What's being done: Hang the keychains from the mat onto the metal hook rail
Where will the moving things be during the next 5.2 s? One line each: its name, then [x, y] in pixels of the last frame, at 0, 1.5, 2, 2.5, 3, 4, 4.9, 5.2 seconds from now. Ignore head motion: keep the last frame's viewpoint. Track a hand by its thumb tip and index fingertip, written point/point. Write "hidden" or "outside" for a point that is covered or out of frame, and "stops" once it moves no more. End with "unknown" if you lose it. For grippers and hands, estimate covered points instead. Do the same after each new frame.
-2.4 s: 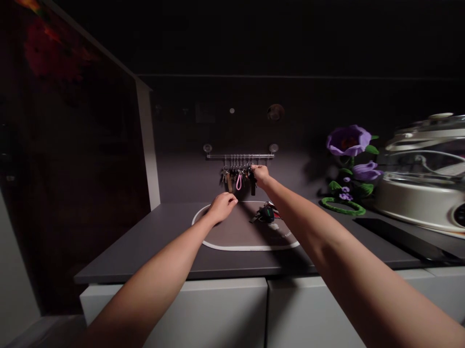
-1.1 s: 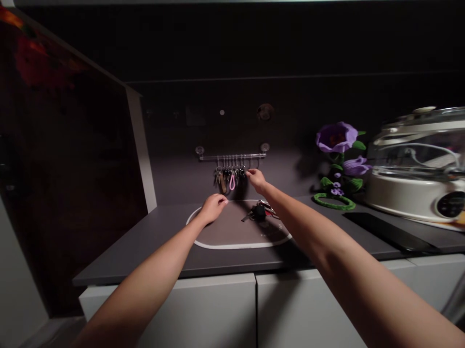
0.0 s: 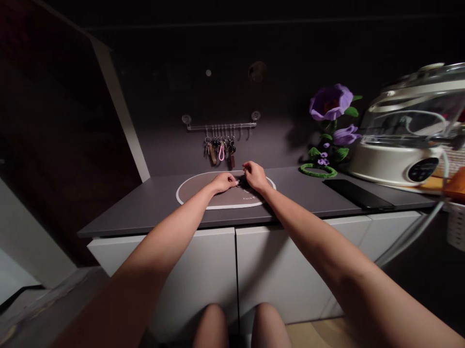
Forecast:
small metal key set: [233, 181] [233, 181] [231, 177] [229, 175] [227, 170] [231, 167] [238, 166] [241, 159]
left hand: [239, 183]/[236, 184] [227, 178]/[227, 180] [228, 167]/[228, 168] [223, 159]/[222, 160] [216, 154]/[219, 153] [217, 155]/[218, 154] [224, 163]/[223, 163] [224, 163]/[223, 164]
right hand: [247, 169]/[241, 166] [246, 168]/[241, 166] [245, 168]/[239, 166] [243, 168]/[238, 166] [236, 168]/[233, 168] [237, 164]/[237, 166] [243, 161]/[243, 162] [246, 155]/[244, 155]

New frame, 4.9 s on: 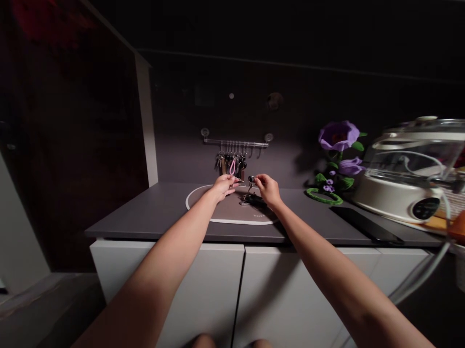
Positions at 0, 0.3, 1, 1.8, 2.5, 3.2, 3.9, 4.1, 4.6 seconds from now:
small metal key set: [251, 183] [254, 176] [249, 167] [250, 158] [251, 160] [247, 163] stops
left hand: [236, 178]/[235, 178] [236, 178]/[235, 178] [242, 182]/[241, 182] [238, 179]/[239, 179] [238, 179]/[238, 179] [244, 184]/[242, 184] [246, 189]/[244, 187] [246, 189]/[245, 188] [246, 189]/[248, 186]
right hand: [255, 178]/[254, 179] [258, 173]/[256, 173] [253, 159]/[249, 157] [252, 149]/[249, 147] [254, 155]/[251, 152] [256, 182]/[256, 185] [254, 202]/[252, 197] [255, 197]/[252, 195] [258, 186]/[255, 189]

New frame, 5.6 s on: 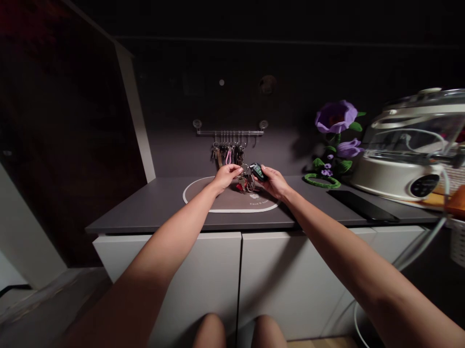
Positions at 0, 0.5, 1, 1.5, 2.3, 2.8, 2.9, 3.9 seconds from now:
keychain with green fob: [251, 176] [248, 176] [241, 177] [238, 177] [246, 160] [252, 151] [252, 151] [251, 157]
left hand: [244, 169]/[243, 169] [240, 164]/[240, 165] [238, 160]/[238, 161] [237, 159]/[236, 161] [235, 160]/[233, 158] [238, 164]/[236, 163] stops
right hand: [261, 166]/[259, 168] [257, 169]/[256, 170] [250, 174]/[248, 173] [239, 166]/[239, 167] [250, 147]/[250, 151] [255, 139]/[255, 145] [255, 140]/[255, 145] [255, 148]/[252, 148]

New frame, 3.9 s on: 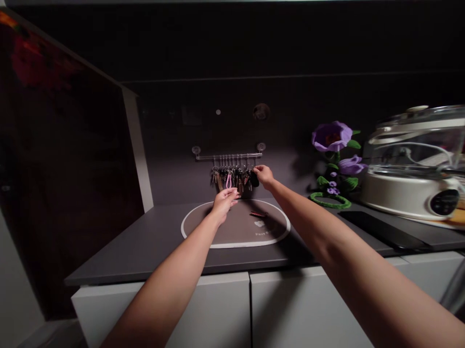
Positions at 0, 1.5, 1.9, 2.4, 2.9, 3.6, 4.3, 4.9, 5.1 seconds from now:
red key: [257, 215] [257, 211] [255, 209] [255, 208] [253, 205] [261, 178] [260, 172] stops
left hand: [237, 190]/[237, 189] [248, 206]/[251, 205] [253, 206]/[255, 208] [251, 204]/[252, 207] [249, 200]/[250, 202] [245, 201]/[245, 205] [242, 200]/[243, 205] [242, 202]/[242, 201] [245, 199]/[236, 182]
right hand: [254, 170]/[252, 170] [260, 205]/[261, 207] [257, 204]/[256, 205] [255, 204]/[255, 205] [253, 201]/[255, 202] [257, 171]/[259, 173] [259, 168]/[258, 168] unknown

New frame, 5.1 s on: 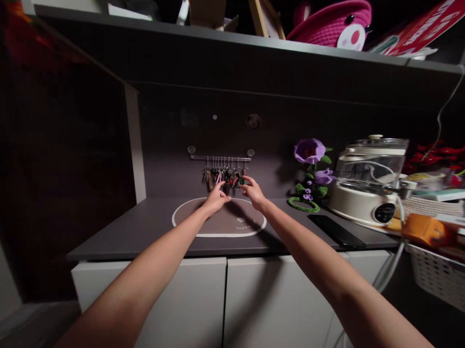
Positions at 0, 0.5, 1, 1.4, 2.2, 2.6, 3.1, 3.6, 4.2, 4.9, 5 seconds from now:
keychain with dark brown tag: [226, 184] [226, 184] [226, 184] [226, 184] [227, 185] [228, 174] [228, 165] [216, 214] [213, 216] stops
keychain with green fob: [238, 180] [238, 180] [238, 180] [238, 180] [235, 179] [233, 172] [234, 162] [225, 206] [237, 211] hidden hidden
keychain with pink loop: [219, 179] [219, 179] [219, 179] [219, 179] [221, 180] [222, 172] [223, 162] [209, 206] [201, 215] stops
keychain with tan strap: [211, 180] [211, 180] [211, 180] [211, 180] hidden hidden hidden [204, 207] [190, 215] hidden hidden
left hand: [231, 198]/[224, 182] [210, 223]/[197, 189] [210, 205]/[199, 183] [214, 177]/[208, 171] [218, 166]/[225, 172] unknown
right hand: [241, 186]/[241, 177] [232, 219]/[242, 188] [237, 201]/[237, 188] [242, 172]/[245, 172] [234, 167]/[236, 169] [238, 160]/[236, 162] [241, 153]/[236, 152] [224, 193]/[223, 195] [240, 203]/[240, 200] [231, 194]/[233, 216] [234, 193]/[236, 215]

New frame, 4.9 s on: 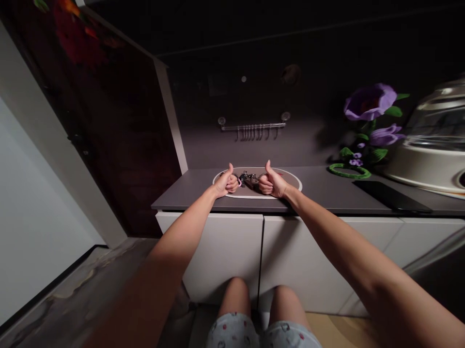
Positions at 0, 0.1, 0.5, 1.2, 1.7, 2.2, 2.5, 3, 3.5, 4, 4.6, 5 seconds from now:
small dark key set: hidden hidden hidden hidden hidden hidden [230, 177] [229, 176] [229, 173] [232, 169] [237, 142] hidden
left hand: [230, 163]/[227, 181] [226, 162]/[225, 181] [225, 163]/[225, 181] [231, 165]/[230, 165] [227, 174]/[230, 174] [228, 174]/[229, 176] [226, 172]/[228, 174] [227, 169]/[229, 169] [228, 167]/[227, 167] [229, 166]/[231, 166] [228, 168]/[230, 171] [227, 168]/[230, 171]
right hand: [267, 162]/[270, 182] [270, 160]/[273, 181] [272, 160]/[273, 181] [237, 158]/[238, 161] [235, 171]/[234, 172] [235, 171]/[234, 173] [234, 172]/[233, 173] [231, 171]/[229, 171] [230, 167]/[230, 168] [233, 164]/[234, 166] [239, 137]/[239, 139] unknown

